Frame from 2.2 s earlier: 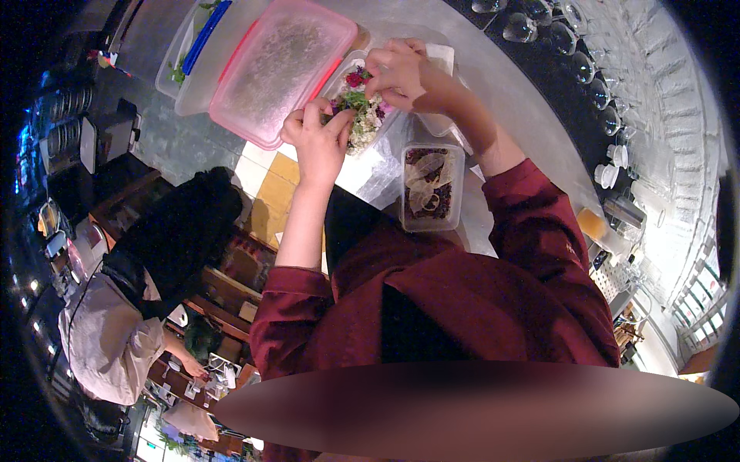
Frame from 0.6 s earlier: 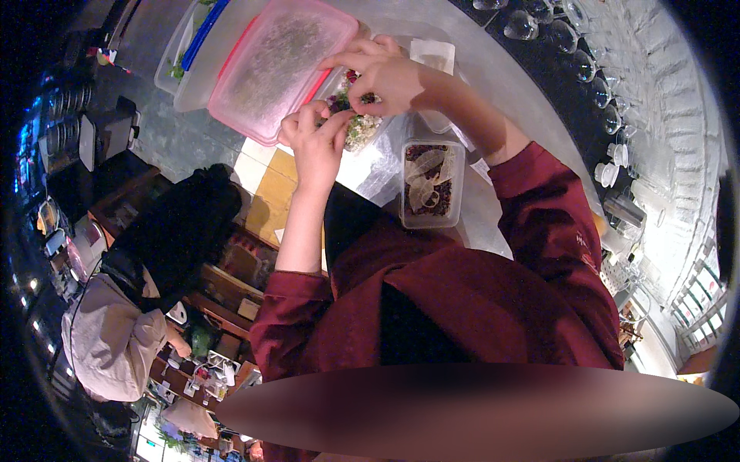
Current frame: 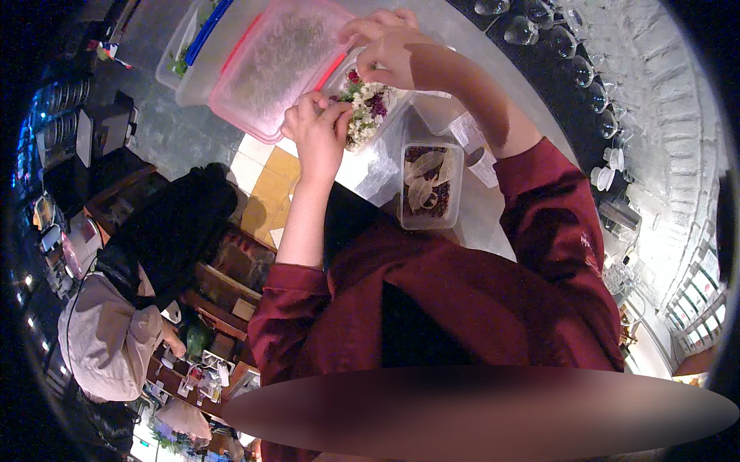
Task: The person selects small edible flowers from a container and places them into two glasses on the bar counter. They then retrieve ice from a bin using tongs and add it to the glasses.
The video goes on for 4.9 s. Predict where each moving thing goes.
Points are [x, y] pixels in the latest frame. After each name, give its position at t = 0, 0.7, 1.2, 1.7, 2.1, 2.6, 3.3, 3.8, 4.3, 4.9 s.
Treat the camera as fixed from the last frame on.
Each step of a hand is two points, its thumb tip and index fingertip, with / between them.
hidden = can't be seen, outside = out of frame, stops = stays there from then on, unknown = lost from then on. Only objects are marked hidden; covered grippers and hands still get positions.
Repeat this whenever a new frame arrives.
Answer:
larger white flower sprig: [372, 79] [393, 69] [415, 75] [430, 90] [438, 109] [440, 104] [433, 103] [437, 109] stops
small white flower sprig: hidden hidden hidden [322, 97] [285, 175] [309, 127] [280, 136] [331, 167] [411, 87] [468, 80]
left hand: [345, 116]/[347, 108] [328, 109]/[329, 101] [345, 112]/[341, 101] [314, 108]/[312, 101] [283, 162]/[281, 177] [299, 135]/[292, 128] [276, 143]/[266, 140] [326, 173]/[319, 168] [325, 140]/[319, 121] [349, 114]/[346, 93]
right hand: [369, 71]/[359, 66] [403, 60]/[399, 60] [424, 74]/[417, 70] [435, 83]/[429, 73] [442, 104]/[440, 101] [442, 100]/[438, 100] [450, 97]/[452, 93] [339, 186]/[332, 165] [400, 94]/[405, 84] [453, 79]/[459, 71]

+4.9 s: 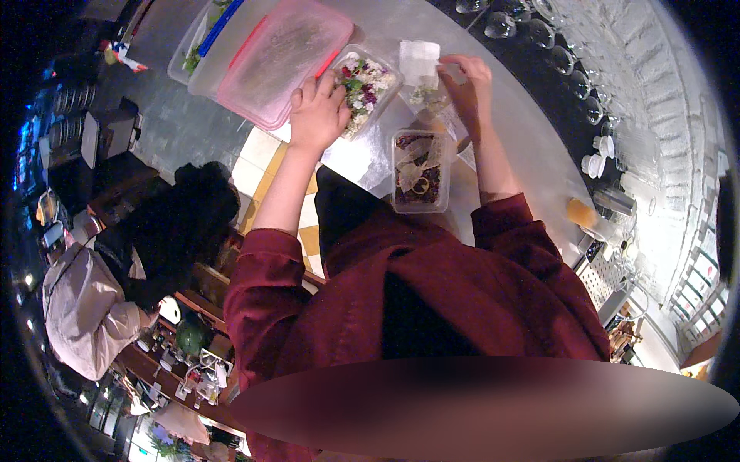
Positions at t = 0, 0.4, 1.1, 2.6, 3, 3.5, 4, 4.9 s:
larger white flower sprig: [425, 97] [425, 97] [424, 99] [411, 134] [416, 150] [415, 150] [421, 147] [425, 150]
small white flower sprig: [451, 72] [440, 98] [440, 101] hidden hidden hidden hidden hidden
left hand: [343, 105]/[341, 86] [326, 115]/[323, 90] [317, 164]/[313, 144] [389, 127]/[393, 116] [396, 133]/[393, 119] [395, 128]/[397, 117] [399, 130]/[402, 112] [402, 127]/[407, 124]
right hand: [437, 71]/[442, 63] [432, 102]/[440, 92] [432, 104]/[434, 97] [424, 131]/[425, 115] [427, 137]/[429, 126] [433, 137]/[433, 133] [437, 131]/[437, 128] [442, 134]/[439, 127]

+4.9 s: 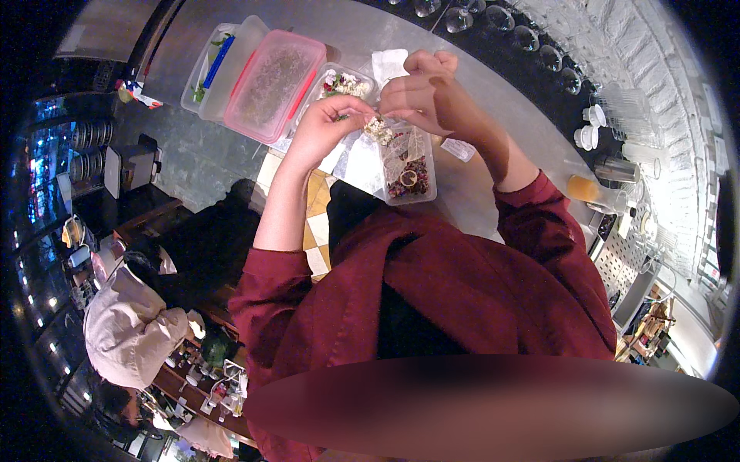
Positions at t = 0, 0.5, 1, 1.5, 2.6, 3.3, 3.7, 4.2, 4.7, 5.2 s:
larger white flower sprig: [378, 131] [371, 127] [364, 112] [365, 98] [371, 98] [364, 98] [352, 99] [284, 153] [254, 297] [330, 419]
left hand: [366, 120]/[370, 117] [367, 125]/[372, 116] [367, 113]/[371, 96] [366, 108]/[363, 92] [360, 105]/[355, 101] [356, 105]/[352, 102] [345, 110]/[338, 105] [283, 168]/[279, 166] [264, 306]/[259, 316] [336, 406]/[336, 417]
right hand: [394, 116]/[390, 111] [393, 124]/[393, 116] [386, 119]/[385, 110] [385, 104]/[386, 94] [389, 102]/[380, 88] [403, 63]/[403, 61] [397, 100]/[394, 100] [389, 94]/[385, 82] [287, 326]/[280, 335] [347, 420]/[346, 425]

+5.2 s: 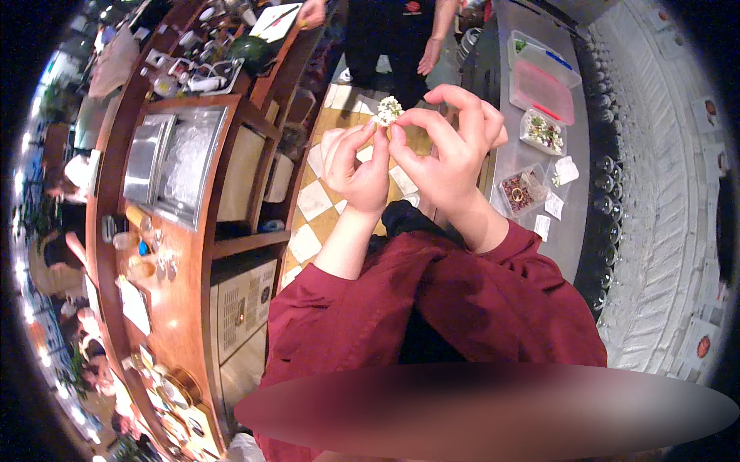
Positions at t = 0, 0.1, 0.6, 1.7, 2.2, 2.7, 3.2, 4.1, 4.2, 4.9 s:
larger white flower sprig: [387, 111] [376, 128] [359, 153] [299, 118] [209, 118] [197, 118] [207, 84] [241, 50] [254, 46] [336, 29]
small metal mesh strainer: hidden hidden hidden hidden hidden [240, 78] [227, 73] [329, 33] [347, 48] hidden
left hand: [381, 129]/[374, 125] [370, 144]/[362, 142] [350, 167]/[346, 166] [294, 126]/[293, 125] [207, 124]/[208, 123] [195, 122]/[196, 123] [202, 88]/[203, 89] [240, 53]/[244, 58] [254, 48]/[259, 53] [337, 29]/[337, 32]
right hand: [400, 133]/[408, 126] [392, 152]/[398, 147] [441, 200]/[453, 199] [426, 126]/[426, 126] [322, 86]/[323, 88] [250, 64]/[250, 66] [230, 65]/[232, 67] [328, 47]/[324, 43] [340, 56]/[336, 52] [448, 66]/[452, 75]

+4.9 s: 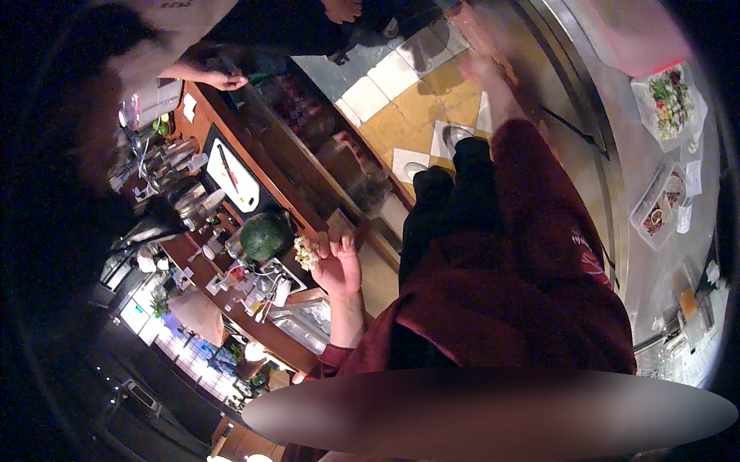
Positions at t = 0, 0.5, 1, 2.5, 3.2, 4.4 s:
larger white flower sprig: [305, 252] [296, 311] [367, 388] [400, 428] [313, 313] hidden
left hand: [306, 254]/[310, 250] [290, 316]/[289, 308] [376, 391]/[374, 390] [403, 428]/[397, 430] [318, 319]/[315, 322] [327, 222]/[322, 222]
right hand: [436, 25]/[446, 19] [444, 95]/[449, 79] [396, 239]/[393, 233] [399, 427]/[397, 427] [305, 226]/[300, 223] [130, 217]/[121, 220]

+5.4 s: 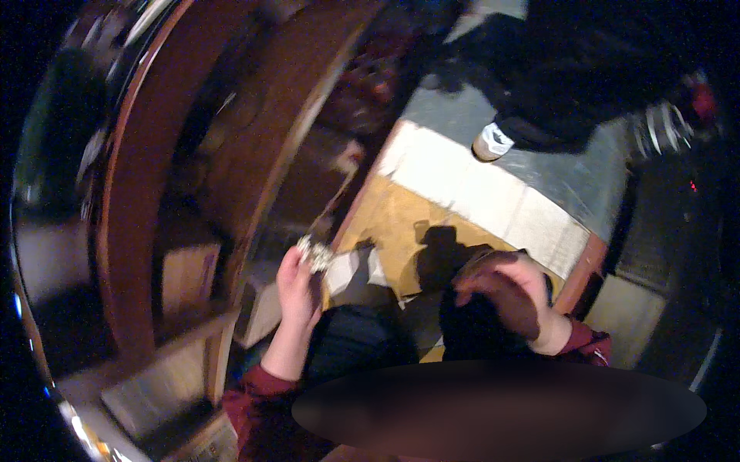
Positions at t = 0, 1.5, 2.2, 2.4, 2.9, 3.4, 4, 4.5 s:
larger white flower sprig: [314, 254] [298, 284] [302, 278] [301, 277] [305, 262] [309, 265] [310, 259] [314, 284]
left hand: [314, 260]/[313, 251] [297, 292]/[290, 283] [301, 284]/[295, 274] [300, 280]/[295, 271] [303, 272]/[297, 264] [300, 269]/[301, 258] [306, 266]/[302, 260] [307, 281]/[305, 266]
right hand: [479, 275]/[466, 284] [234, 50]/[235, 43] [215, 123]/[215, 99] [197, 119]/[194, 102] [208, 94]/[208, 84] [207, 85]/[208, 78] [210, 89]/[214, 82] [264, 115]/[294, 123]

